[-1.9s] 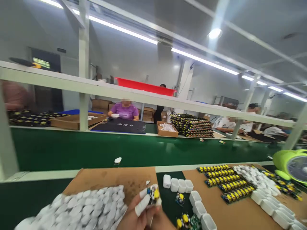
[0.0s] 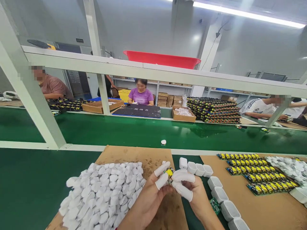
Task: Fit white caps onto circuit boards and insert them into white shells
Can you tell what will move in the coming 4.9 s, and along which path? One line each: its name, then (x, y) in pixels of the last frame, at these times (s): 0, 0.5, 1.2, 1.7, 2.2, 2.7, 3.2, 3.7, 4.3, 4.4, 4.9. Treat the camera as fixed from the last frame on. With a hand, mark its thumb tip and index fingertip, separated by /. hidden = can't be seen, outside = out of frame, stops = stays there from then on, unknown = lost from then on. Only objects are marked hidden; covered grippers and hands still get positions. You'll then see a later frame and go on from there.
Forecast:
green circuit board with yellow transformer: (169, 174) (177, 188) (175, 195) (179, 196) (179, 199) (182, 202) (181, 199) (181, 200) (178, 203) (178, 202) (180, 204)
small white cap: hidden hidden hidden (187, 196) (185, 200) (186, 197) (187, 195) (187, 206) (183, 211) (183, 211) (185, 215)
left hand: (170, 173)/(170, 165) (180, 190)/(182, 182) (183, 200)/(181, 193) (185, 195)/(189, 198) (188, 201)/(181, 196) (189, 198)/(186, 196) (189, 197)/(192, 195) (188, 207)/(191, 202) (184, 218)/(181, 198) (186, 219)/(182, 198) (189, 218)/(192, 197)
right hand: (172, 188)/(175, 180) (185, 188)/(183, 180) (183, 199)/(179, 189) (199, 189)/(185, 172) (190, 196)/(182, 193) (186, 195)/(179, 195) (191, 205)/(176, 186) unknown

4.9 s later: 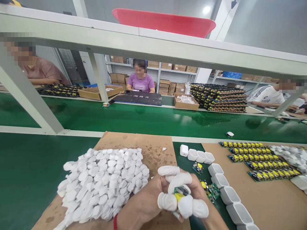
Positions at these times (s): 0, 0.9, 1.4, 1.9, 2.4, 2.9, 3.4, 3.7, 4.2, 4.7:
green circuit board with yellow transformer: (180, 194) (182, 194) (178, 189) (179, 189) (175, 181) (171, 173) (173, 173) (177, 186) (175, 178) (180, 150)
small white cap: (185, 206) (188, 202) (186, 196) (187, 194) (189, 194) (178, 175) (180, 178) (184, 186) (178, 173) hidden
left hand: (191, 211)/(193, 185) (192, 200)/(184, 184) (189, 200)/(190, 182) (193, 195)/(181, 189) (190, 192)/(178, 191) (181, 180)/(179, 168) (184, 182)/(183, 176) (191, 184)/(184, 193) (181, 170)/(182, 173) (183, 150)/(179, 144)
right hand: (181, 213)/(174, 197) (189, 213)/(176, 202) (198, 218)/(175, 186) (185, 209)/(170, 181) (186, 217)/(182, 191) (194, 186)/(174, 166) (190, 184)/(172, 163) (187, 199)/(174, 167) (181, 178)/(172, 158) (182, 152)/(177, 145)

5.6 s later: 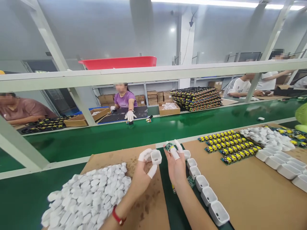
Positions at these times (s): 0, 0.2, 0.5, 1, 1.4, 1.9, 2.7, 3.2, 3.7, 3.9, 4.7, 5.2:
green circuit board with yellow transformer: (169, 148) (158, 156) (150, 165) (145, 175) (135, 186) (135, 190) (135, 191) (134, 192) (135, 183) (132, 187) stops
small white cap: hidden hidden hidden hidden (141, 185) (140, 191) (140, 193) (139, 194) (138, 186) (136, 191) stops
white plastic charger shell: (156, 157) (146, 171) (138, 176) (140, 177) (138, 189) (136, 191) (137, 193) (137, 194) (140, 195) (139, 199) stops
left hand: (155, 162)/(152, 151) (143, 176)/(141, 163) (135, 181)/(133, 169) (143, 185)/(143, 170) (141, 197)/(140, 179) (143, 202)/(141, 180) (145, 203)/(143, 182) (144, 205)/(143, 183) (143, 210)/(144, 188) (142, 217)/(143, 195) (142, 217)/(140, 200) (143, 213)/(140, 197)
right hand: (172, 147)/(174, 139) (162, 156)/(161, 144) (154, 164)/(152, 157) (151, 173)/(150, 160) (140, 195)/(138, 177) (138, 196)/(137, 181) (138, 200)/(136, 185) (137, 199)/(135, 185) (137, 196)/(133, 172) (136, 199)/(130, 180) (135, 201)/(129, 184) (131, 210)/(126, 185)

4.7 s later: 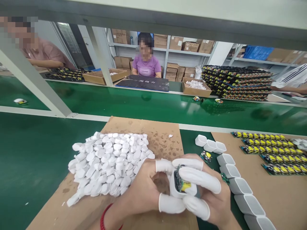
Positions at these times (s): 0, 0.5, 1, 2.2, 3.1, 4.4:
green circuit board with yellow transformer: (182, 180) (182, 182) (184, 174) (180, 173) (177, 190) (174, 160)
small white cap: (191, 188) (192, 191) (193, 175) (187, 171) (188, 189) (180, 159)
white plastic charger shell: (177, 187) (177, 188) (176, 177) (178, 182) stops
left hand: (189, 217)/(181, 190) (188, 212)/(182, 188) (182, 195)/(176, 181) (182, 189)/(186, 165) (183, 193)/(187, 185) (170, 166)/(178, 149)
right hand: (185, 199)/(181, 176) (185, 214)/(181, 179) (182, 187)/(180, 163) (197, 174)/(184, 153) (181, 212)/(178, 173) (188, 165)/(178, 146)

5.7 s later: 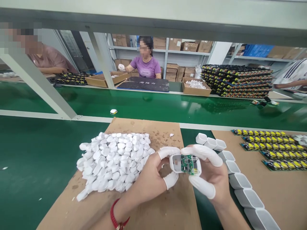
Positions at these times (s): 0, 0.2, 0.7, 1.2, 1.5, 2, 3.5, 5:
green circuit board with yellow transformer: (189, 164) (185, 168) (182, 172) (180, 168) (182, 168) (184, 168) (190, 175) (186, 184)
small white cap: (199, 167) (194, 170) (192, 175) (189, 170) (192, 172) (194, 171) (202, 178) (198, 194)
white plastic charger shell: (177, 164) (176, 167) (175, 170) (174, 167) (175, 168) (176, 168) (180, 174) (180, 176)
left hand: (176, 174)/(183, 154) (177, 176)/(187, 155) (179, 177)/(188, 156) (178, 177)/(186, 158) (179, 178)/(187, 164) (178, 178)/(189, 160) (185, 190)/(189, 163) (183, 187)/(188, 163)
right hand: (191, 175)/(197, 150) (188, 180)/(192, 157) (184, 183)/(186, 166) (179, 178)/(181, 159) (182, 179)/(184, 162) (185, 177)/(187, 162) (194, 182)/(195, 170) (194, 197)/(190, 185)

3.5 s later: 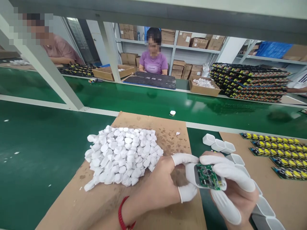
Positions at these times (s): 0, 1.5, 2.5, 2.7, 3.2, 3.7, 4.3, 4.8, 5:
green circuit board with yellow transformer: (207, 177) (205, 186) (202, 180) (200, 173) (198, 168) (200, 175) stops
small white cap: (222, 182) (219, 199) (215, 189) (212, 180) (206, 175) (212, 181) (210, 178) (213, 183) (211, 182)
white plastic charger shell: (193, 174) (193, 177) (192, 174) (190, 171) (193, 176) (191, 177) (191, 177) (192, 181) (191, 180)
left hand: (197, 191)/(201, 164) (194, 188)/(202, 164) (195, 189)/(202, 160) (195, 184)/(200, 163) (199, 196)/(201, 168) (193, 192)/(199, 181) (195, 194)/(201, 178) (195, 197)/(197, 181) (196, 198)/(195, 184)
right hand: (211, 185)/(215, 172) (214, 201)/(211, 188) (205, 188)/(210, 176) (202, 183)/(202, 170) (195, 183)/(198, 158) (199, 182)/(200, 170) (190, 184)/(199, 165) (196, 195)/(203, 169) (193, 193)/(200, 167)

